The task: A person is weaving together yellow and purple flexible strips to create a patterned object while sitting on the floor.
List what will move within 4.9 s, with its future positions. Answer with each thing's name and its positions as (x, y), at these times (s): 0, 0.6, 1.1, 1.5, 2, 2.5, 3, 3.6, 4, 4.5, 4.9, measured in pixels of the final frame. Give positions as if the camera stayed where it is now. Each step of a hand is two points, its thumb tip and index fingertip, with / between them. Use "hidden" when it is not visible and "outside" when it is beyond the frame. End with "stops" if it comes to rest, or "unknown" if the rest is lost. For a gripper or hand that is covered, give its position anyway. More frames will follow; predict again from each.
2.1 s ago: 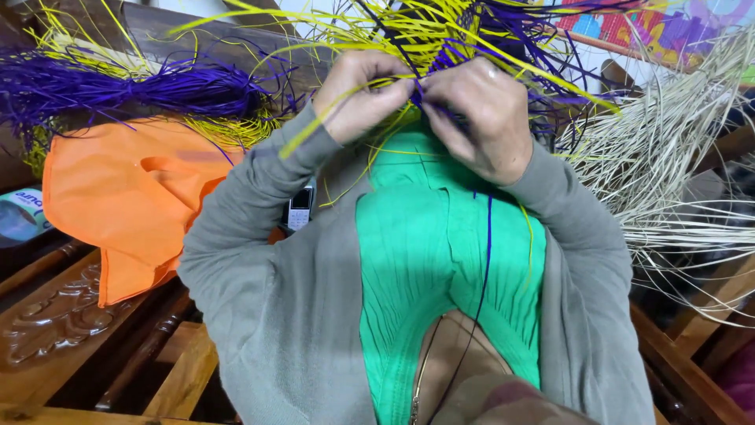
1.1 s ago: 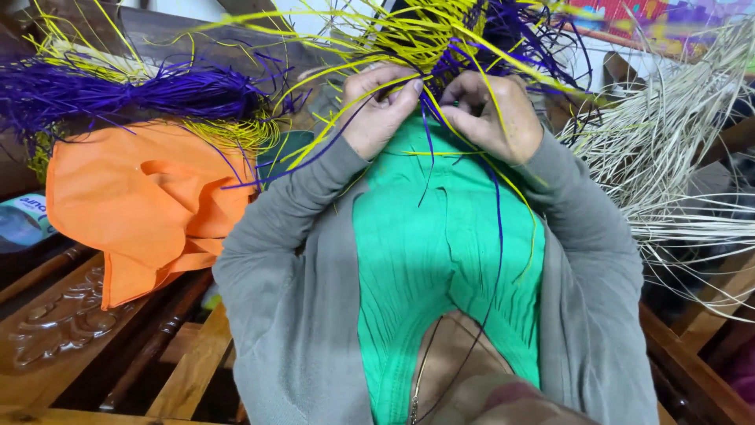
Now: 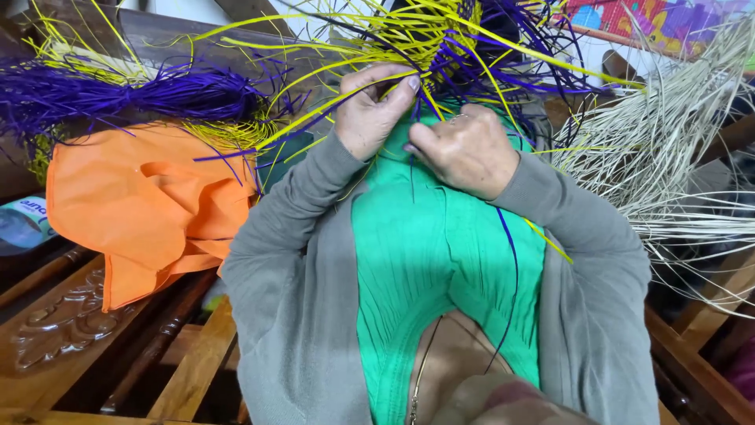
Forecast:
yellow and purple woven strip piece: (441, 47) (459, 62) (458, 64) (452, 57) (450, 56) (445, 49) (448, 52) (442, 44) (446, 43) stops
left hand: (411, 84)/(413, 76) (422, 107)/(425, 101) (429, 106)/(427, 104) (427, 103)/(420, 97) (429, 112)/(423, 99) (420, 91)/(417, 82) (418, 92)/(411, 88) (416, 83)/(414, 72) (415, 83)/(415, 73) (415, 80)/(413, 66) (422, 83)/(416, 77)
right hand: (409, 143)/(432, 141) (389, 185)/(413, 175) (417, 80)/(441, 101) (461, 75)/(477, 88) (412, 107)/(413, 60) (430, 83)/(431, 69) (419, 154)/(417, 142) (444, 92)/(454, 82) (435, 113)/(431, 99) (435, 125)/(428, 113) (455, 75)/(435, 50)

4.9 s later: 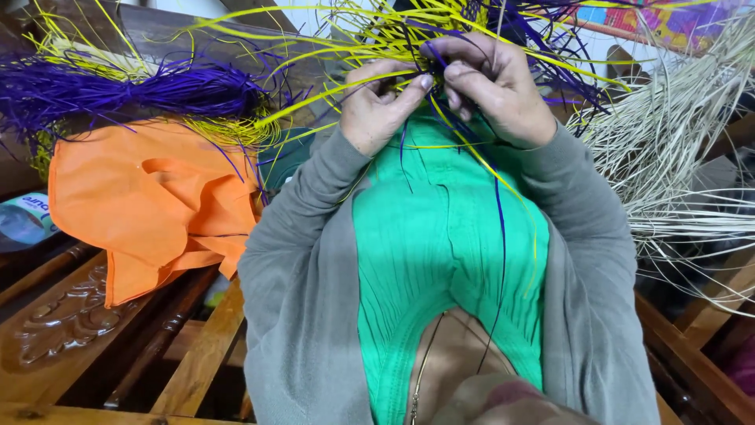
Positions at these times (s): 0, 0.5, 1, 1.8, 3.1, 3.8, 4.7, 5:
left hand: (421, 83)/(416, 77) (417, 87)/(411, 79) (420, 85)/(412, 83) (417, 85)/(414, 76) (415, 81)/(411, 70) (425, 96)/(415, 94) (411, 91)/(410, 86) (412, 101)/(413, 90)
right hand: (454, 75)/(434, 50) (452, 77)/(451, 58) (440, 118)/(445, 92) (556, 87)/(507, 123) (447, 81)/(449, 70) (383, 157)/(376, 146) (432, 97)/(422, 76) (416, 78)/(413, 65)

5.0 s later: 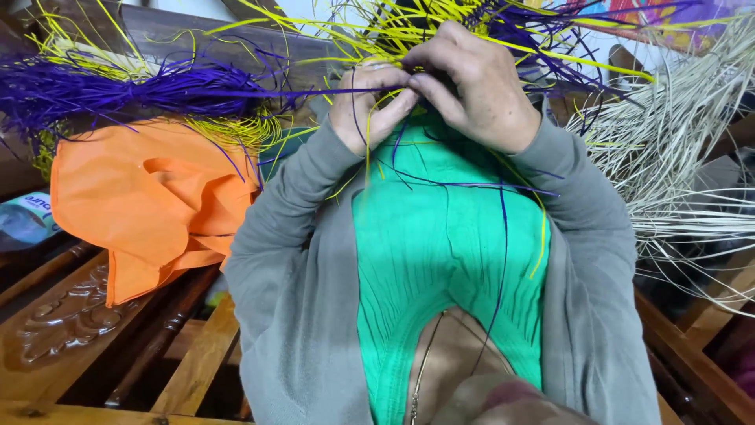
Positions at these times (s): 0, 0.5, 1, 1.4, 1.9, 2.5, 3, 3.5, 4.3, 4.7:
yellow and purple woven strip piece: (446, 42) (438, 47) (442, 50) (441, 47) (441, 46) (439, 47) (437, 43) (437, 47) (461, 44) (462, 49)
left hand: (411, 99)/(412, 88) (403, 83)/(406, 79) (403, 80)/(402, 79) (411, 83)/(411, 79) (419, 93)/(415, 85) (407, 82)/(406, 79) (409, 87)/(410, 76) (409, 81)/(404, 77) (430, 88)/(426, 84) (429, 88)/(423, 86)
right hand: (416, 76)/(413, 63) (422, 121)/(421, 108) (462, 125)/(470, 116) (425, 110)/(429, 106) (436, 78)/(435, 57) (436, 84)/(426, 55) (430, 71)/(425, 61) (421, 119)/(414, 102) (444, 105)/(441, 94) (436, 108)/(444, 103)

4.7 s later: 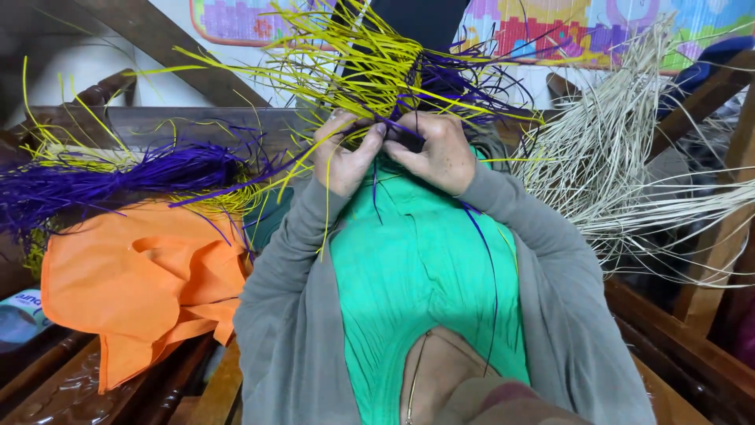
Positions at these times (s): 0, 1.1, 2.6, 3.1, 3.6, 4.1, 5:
yellow and purple woven strip piece: (403, 90) (390, 76) (381, 94) (370, 91) (369, 89) (376, 80) (377, 75)
left hand: (380, 126)/(375, 125) (369, 114)/(366, 102) (267, 101)/(271, 91) (305, 213)/(307, 186) (340, 111)/(328, 106) (359, 114)/(356, 107) (360, 108)/(353, 92)
right hand: (390, 143)/(396, 138) (400, 112)/(393, 105) (366, 154)/(380, 130) (365, 151)/(376, 127) (366, 156)/(372, 130) (376, 140)/(379, 124) (415, 129)/(429, 122)

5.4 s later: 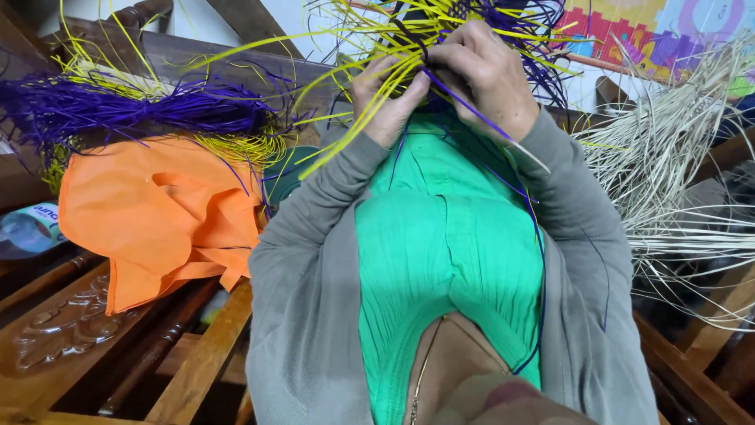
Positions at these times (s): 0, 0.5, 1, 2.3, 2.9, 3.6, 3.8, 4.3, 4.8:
yellow and purple woven strip piece: (444, 35) (442, 39) (444, 53) stops
left hand: (422, 80)/(415, 62) (422, 76)/(425, 61) (412, 73)/(406, 75) (403, 93)/(421, 62) (406, 80)/(406, 76) (414, 94)/(417, 83) (408, 88)/(407, 77) (422, 98)/(422, 90) (416, 92)/(422, 79)
right hand: (434, 70)/(432, 55) (442, 71)/(443, 61) (416, 137)/(401, 116) (448, 92)/(463, 72) (431, 91)/(431, 65) (430, 90)/(426, 85) (424, 102)/(419, 94) (431, 77)/(423, 75) (433, 86)/(426, 73)

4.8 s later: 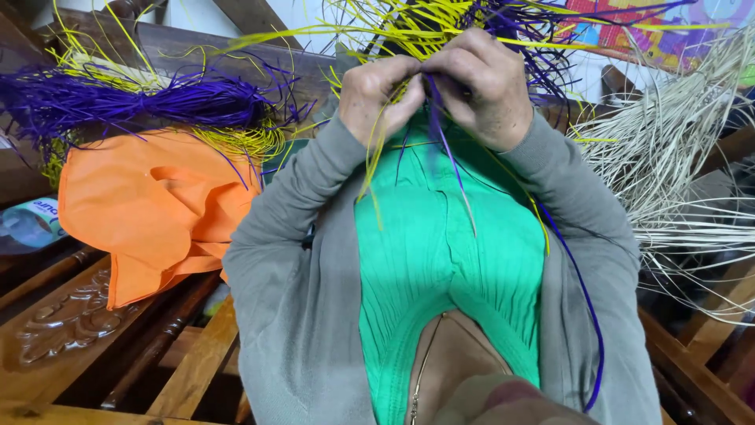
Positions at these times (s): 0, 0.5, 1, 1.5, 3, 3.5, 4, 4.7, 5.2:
left hand: (417, 84)/(424, 69) (415, 74)/(413, 62) (421, 80)/(422, 73) (418, 76)/(419, 58) (389, 61)/(406, 35) (419, 76)/(420, 70) (417, 70)/(422, 72) (421, 75)/(430, 66) (426, 81)/(426, 77)
right hand: (435, 78)/(428, 63) (434, 93)/(429, 86) (443, 72)/(442, 57) (441, 76)/(435, 56) (435, 82)/(449, 66) (448, 66)/(439, 53) (440, 88)/(434, 76) (440, 74)/(435, 58) (434, 50)/(429, 41)

